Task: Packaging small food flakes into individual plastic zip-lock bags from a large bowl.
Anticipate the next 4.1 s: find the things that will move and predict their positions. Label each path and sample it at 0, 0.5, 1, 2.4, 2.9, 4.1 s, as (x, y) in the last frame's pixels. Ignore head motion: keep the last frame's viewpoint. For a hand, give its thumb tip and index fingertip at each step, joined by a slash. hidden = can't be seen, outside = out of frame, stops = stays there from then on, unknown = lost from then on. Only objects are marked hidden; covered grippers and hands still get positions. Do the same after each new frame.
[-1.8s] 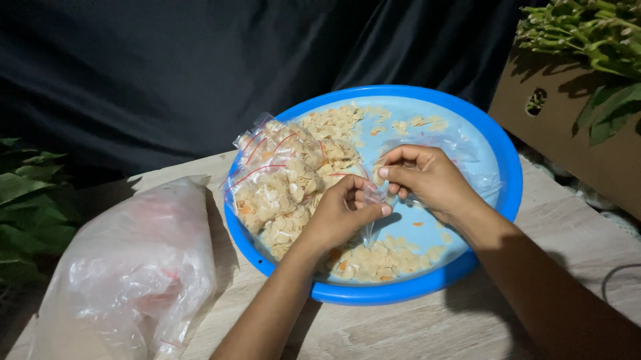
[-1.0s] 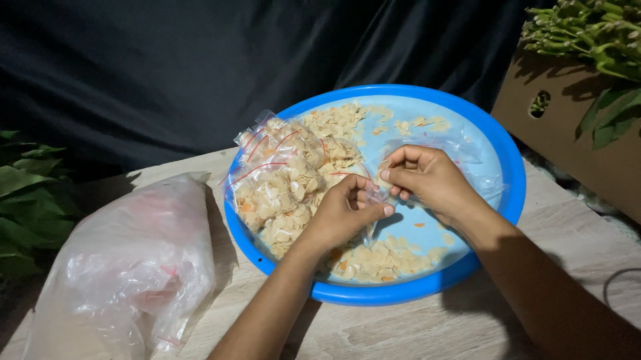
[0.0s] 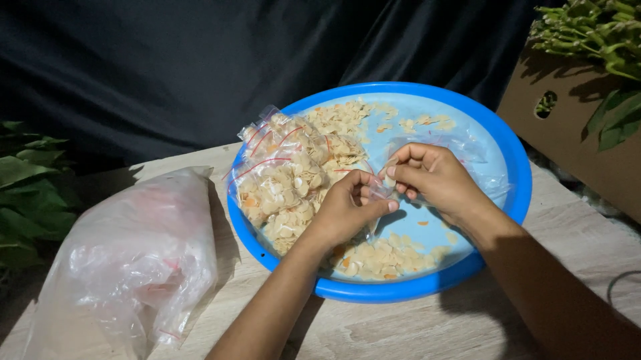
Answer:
small clear zip-lock bag: (379, 203) (378, 203) (378, 203) (361, 187) (366, 197) (379, 202)
left hand: (396, 207)/(383, 188) (397, 209)/(383, 190) (397, 208)/(383, 189) (379, 181)/(364, 171) (385, 194)/(371, 180) (398, 208)/(384, 188)
right hand: (390, 173)/(387, 171) (388, 168)/(385, 165) (388, 168)/(385, 168) (375, 247)/(374, 247) (395, 189)/(390, 186) (391, 179)/(387, 174)

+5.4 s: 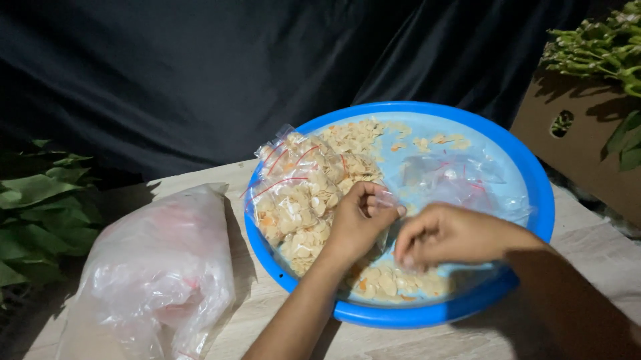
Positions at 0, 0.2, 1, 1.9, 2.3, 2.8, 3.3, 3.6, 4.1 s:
small clear zip-lock bag: (387, 214) (378, 202) (380, 207) (386, 214) (390, 220) (394, 221) (389, 218) stops
left hand: (402, 211)/(388, 195) (395, 204)/(379, 193) (398, 209)/(387, 196) (400, 212)/(388, 200) (407, 225)/(396, 206) (409, 229)/(397, 214) (405, 223)/(394, 208) (406, 218)/(395, 205) (404, 217)/(393, 204)
right hand: (402, 260)/(394, 259) (396, 291)/(360, 269) (398, 237)/(391, 241) (414, 223)/(409, 228) (416, 195)/(410, 185) (408, 208)/(396, 201) (426, 234)/(421, 231) (414, 266)/(406, 248) (413, 258)/(411, 256)

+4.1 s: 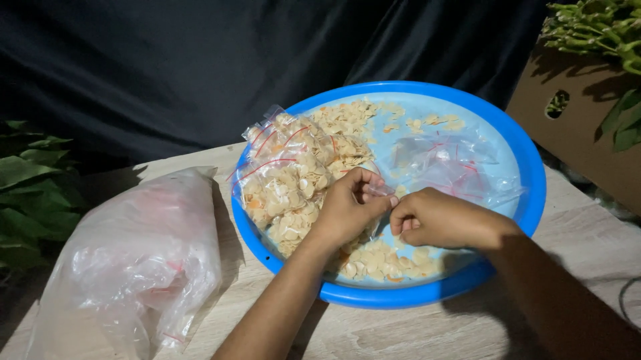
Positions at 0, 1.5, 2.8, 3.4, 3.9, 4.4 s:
small clear zip-lock bag: (378, 199) (387, 207) (384, 203) (378, 195) (380, 197) (387, 208)
pinch of pale food flakes: hidden hidden hidden hidden (400, 247) (392, 175)
left hand: (395, 200)/(384, 187) (401, 215)/(391, 197) (399, 207)/(386, 191) (392, 202)/(381, 187) (394, 202)/(384, 187) (403, 217)/(392, 197)
right hand: (404, 242)/(402, 240) (399, 184)/(391, 174) (412, 211)/(409, 211) (396, 273)/(388, 265) (399, 249)/(385, 246) (390, 178)/(387, 155)

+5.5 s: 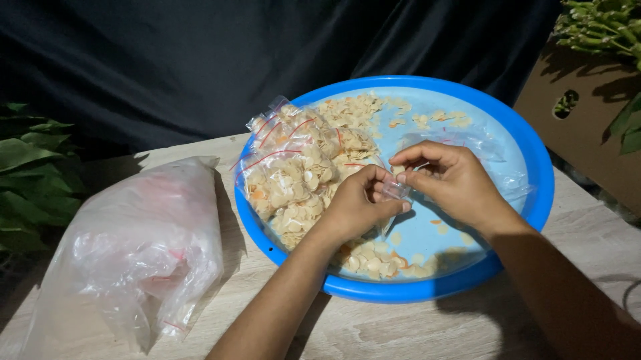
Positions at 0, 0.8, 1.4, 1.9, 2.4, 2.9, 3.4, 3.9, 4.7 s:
left hand: (407, 207)/(394, 188) (404, 203)/(392, 186) (398, 199)/(388, 184) (397, 196)/(384, 182) (405, 212)/(396, 190) (406, 212)/(395, 191) (405, 212)/(395, 191) (402, 209)/(393, 190) (396, 198)/(386, 185)
right hand: (398, 178)/(392, 158) (398, 205)/(395, 206) (416, 269)/(384, 262) (404, 252)/(401, 248) (401, 184)/(394, 180) (400, 186)/(394, 177) (401, 189)/(395, 185) (407, 182)/(407, 188) (400, 242)/(398, 245)

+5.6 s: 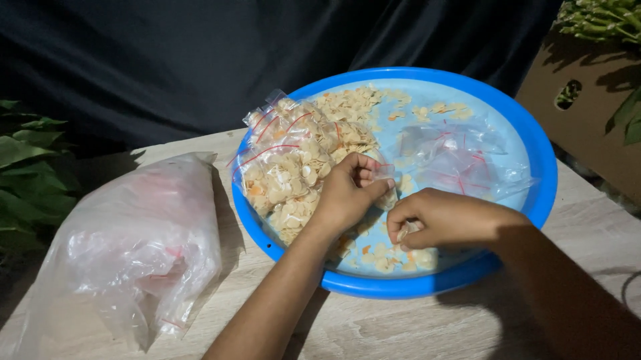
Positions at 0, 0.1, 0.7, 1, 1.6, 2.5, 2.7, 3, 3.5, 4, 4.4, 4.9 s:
small clear zip-lock bag: (386, 188) (386, 189) (399, 189) (398, 187) (392, 187) (390, 188) (394, 189) stops
pinch of pale food flakes: hidden hidden hidden hidden hidden (415, 215) (410, 169) (406, 167) (405, 171) (404, 177) (406, 179) hidden
left hand: (391, 184)/(379, 172) (389, 183)/(379, 171) (416, 209)/(403, 167) (420, 205)/(407, 171) (405, 196)/(391, 176) (404, 198)/(393, 178) (406, 201)/(397, 180) (409, 202)/(400, 180) (410, 204)/(397, 180) stops
right hand: (400, 249)/(403, 247) (409, 244)/(407, 242) (410, 176)/(413, 189) (414, 174)/(407, 186) (427, 195)/(436, 211) (416, 217)/(406, 218) (416, 174)/(406, 176) (412, 167)/(401, 163) (412, 175)/(403, 171) (412, 178)/(404, 169) (412, 182)/(403, 174) (407, 180)/(400, 179)

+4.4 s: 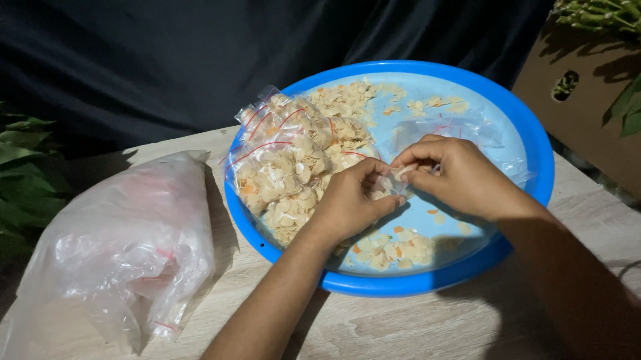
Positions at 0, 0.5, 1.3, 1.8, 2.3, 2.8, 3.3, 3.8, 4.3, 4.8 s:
pinch of pale food flakes: hidden hidden hidden (394, 244) (401, 177) stops
left hand: (404, 203)/(391, 179) (403, 204)/(392, 181) (395, 194)/(384, 175) (395, 192)/(384, 174) (402, 204)/(394, 179) stops
right hand: (407, 178)/(398, 169) (401, 176)/(394, 175) (405, 260)/(388, 245) (397, 247)/(393, 249) (410, 176)/(401, 176) (414, 180)/(403, 180) (407, 175)/(399, 175) (407, 180)/(397, 169) stops

